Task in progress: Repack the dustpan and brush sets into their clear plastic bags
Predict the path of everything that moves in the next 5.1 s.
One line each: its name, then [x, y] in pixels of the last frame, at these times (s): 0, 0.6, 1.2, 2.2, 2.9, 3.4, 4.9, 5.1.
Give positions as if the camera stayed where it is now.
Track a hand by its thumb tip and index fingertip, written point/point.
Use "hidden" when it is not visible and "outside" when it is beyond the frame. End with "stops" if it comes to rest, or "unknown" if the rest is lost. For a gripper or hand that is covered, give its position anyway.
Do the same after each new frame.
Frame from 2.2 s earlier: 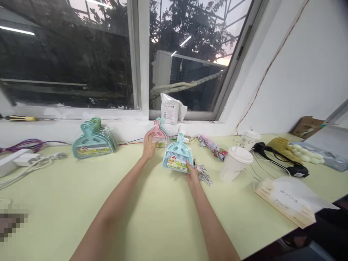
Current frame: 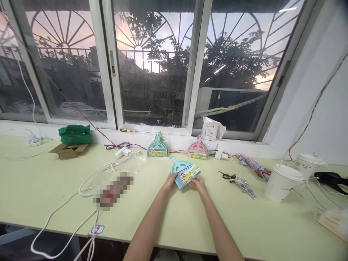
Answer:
light blue dustpan: [184, 173] [185, 179] [187, 183] [180, 189] [200, 184] [196, 184] [176, 171] [175, 171]
light blue hand brush: [184, 172] [183, 180] [188, 182] [204, 188] [199, 185] [195, 186] [177, 172] [176, 172]
yellow-green printed label card: [189, 174] [230, 184] [230, 184] [230, 184] [230, 184] [230, 184] [200, 176] [194, 180]
left hand: [177, 169]/[178, 170] [179, 173]/[182, 172] [181, 174]/[183, 172] [172, 176]/[168, 181] [188, 186]/[191, 184] [185, 182]/[189, 182] [173, 170]/[171, 168] [173, 171]/[171, 168]
right hand: [188, 177]/[190, 179] [190, 175]/[190, 174] [198, 174]/[194, 178] [202, 179]/[205, 179] [195, 182]/[194, 181] [190, 183]/[190, 181] [194, 177]/[194, 180] [195, 176]/[196, 177]

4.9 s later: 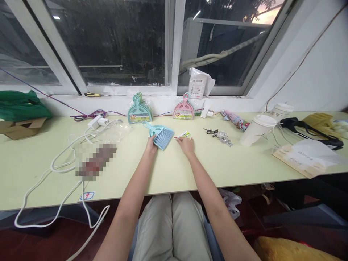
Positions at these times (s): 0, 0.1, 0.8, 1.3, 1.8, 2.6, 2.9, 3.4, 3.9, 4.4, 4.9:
light blue dustpan: [160, 135] [159, 135] [164, 135] [167, 135] [167, 135] [171, 133] [171, 137] [166, 140] [165, 135] stops
light blue hand brush: [161, 136] [161, 136] [163, 134] [167, 134] [167, 134] [170, 133] [170, 136] [165, 139] [164, 134] stops
yellow-green printed label card: [184, 136] [178, 140] [166, 140] [170, 139] [172, 139] [175, 137] [175, 138] [170, 141] [169, 138] stops
clear plastic bag: [116, 132] [116, 132] [116, 132] [116, 132] [116, 132] [143, 134] [144, 137] [140, 136] [146, 130] [147, 131] [152, 130]
left hand: [157, 134]/[154, 132] [157, 135]/[154, 133] [165, 137]/[161, 133] [167, 140]/[162, 133] [165, 135]/[164, 135] [147, 142]/[143, 140] [147, 143]/[147, 143] [145, 138]/[147, 138] [151, 135]/[144, 130] [152, 135]/[148, 130] [155, 136]/[155, 132]
right hand: [178, 137]/[178, 141] [180, 137]/[180, 138] [165, 143]/[164, 136] [172, 138]/[177, 132] [173, 140]/[175, 136] [176, 139]/[179, 135] [177, 141]/[179, 136] [172, 143]/[173, 138] [169, 141]/[172, 138] stops

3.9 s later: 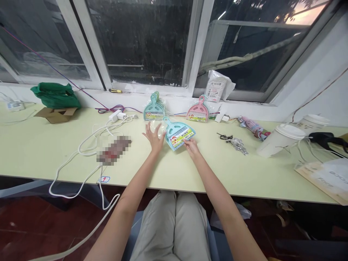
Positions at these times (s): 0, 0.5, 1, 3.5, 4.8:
light blue dustpan: [178, 134] [177, 133] [178, 134] [171, 133] [174, 138]
light blue hand brush: [177, 133] [177, 131] [177, 132] [170, 132] [174, 136]
yellow-green printed label card: [182, 137] [181, 136] [182, 136] [175, 139] [175, 142]
clear plastic bag: [159, 127] [161, 128] [166, 127] [170, 136] [174, 139]
left hand: [164, 131]/[159, 126] [166, 132]/[162, 127] [168, 133]/[168, 130] [160, 130]/[170, 131] [169, 142]/[170, 139]

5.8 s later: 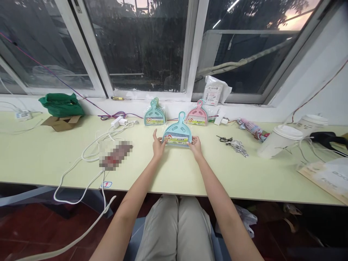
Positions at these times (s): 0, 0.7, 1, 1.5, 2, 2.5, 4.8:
light blue dustpan: [178, 133] [153, 119] stops
light blue hand brush: [178, 133] [153, 118] stops
yellow-green printed label card: [177, 141] [153, 123] stops
clear plastic bag: [177, 136] [153, 120] stops
pink dustpan: [197, 115] [197, 115] [197, 115] [197, 115] [198, 117] [180, 131] [187, 134]
pink brush with white bristles: [197, 115] [197, 115] [197, 115] [197, 115] [198, 117] [181, 133] [188, 135]
yellow-green printed label card: [197, 122] [197, 122] [197, 122] [197, 122] [196, 122] [195, 182] [195, 182]
clear plastic bag: [197, 117] [197, 117] [197, 117] [197, 117] [198, 118] [180, 131] [133, 136]
left hand: [168, 141]/[160, 131] [146, 125]/[143, 122] [147, 124]/[143, 122] [145, 121]/[143, 121] [145, 119]/[139, 116] [177, 132]/[178, 130] [136, 135]/[128, 136]
right hand: [187, 143]/[192, 139] [163, 124]/[163, 117] [162, 123]/[164, 115] [205, 118]/[211, 116] [209, 121]/[209, 120] [192, 130]/[194, 130] [195, 139]/[198, 136]

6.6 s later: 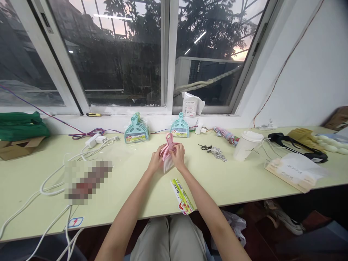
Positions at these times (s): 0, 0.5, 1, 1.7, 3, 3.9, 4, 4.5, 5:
pink dustpan: [167, 153] [157, 156] [159, 161] [167, 162] [163, 155] [160, 154] [161, 155] [161, 153] [165, 150]
pink brush with white bristles: [169, 155] [179, 155] [194, 157] [172, 163] [163, 156] [160, 154] [161, 155] [161, 153] [165, 150]
yellow-green printed label card: [182, 196] [182, 196] [182, 196] [182, 196] [182, 196] [162, 157] [164, 158] [163, 158] [168, 152]
left hand: [166, 152]/[167, 144] [147, 152]/[148, 149] [147, 153]/[146, 153] [159, 161]/[162, 159] [162, 155]/[162, 150] unknown
right hand: [170, 148]/[172, 148] [179, 146]/[182, 147] [191, 153]/[195, 151] [166, 158]/[168, 156] [168, 155]/[169, 150] [168, 154]/[170, 153] [169, 154]/[169, 152] [171, 151]/[175, 148] [171, 153]/[173, 150]

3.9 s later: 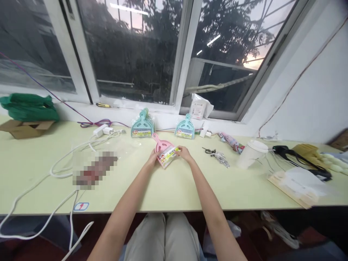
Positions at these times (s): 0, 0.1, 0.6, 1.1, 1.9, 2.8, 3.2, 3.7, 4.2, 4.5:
pink dustpan: [165, 152] [166, 153] [166, 151] [170, 149] [173, 149] [166, 154] [165, 155] [166, 150] [168, 146] [171, 143]
pink brush with white bristles: [165, 152] [166, 153] [166, 151] [170, 148] [173, 148] [166, 154] [165, 154] [166, 150] [168, 145] [171, 142]
yellow-green printed label card: [169, 155] [170, 156] [170, 156] [174, 151] [177, 152] [170, 155] [169, 157] [171, 152] [173, 149] [176, 147]
clear plastic bag: [124, 149] [124, 149] [124, 149] [124, 149] [130, 151] [144, 149] [151, 147] [157, 147] [161, 143] [165, 142]

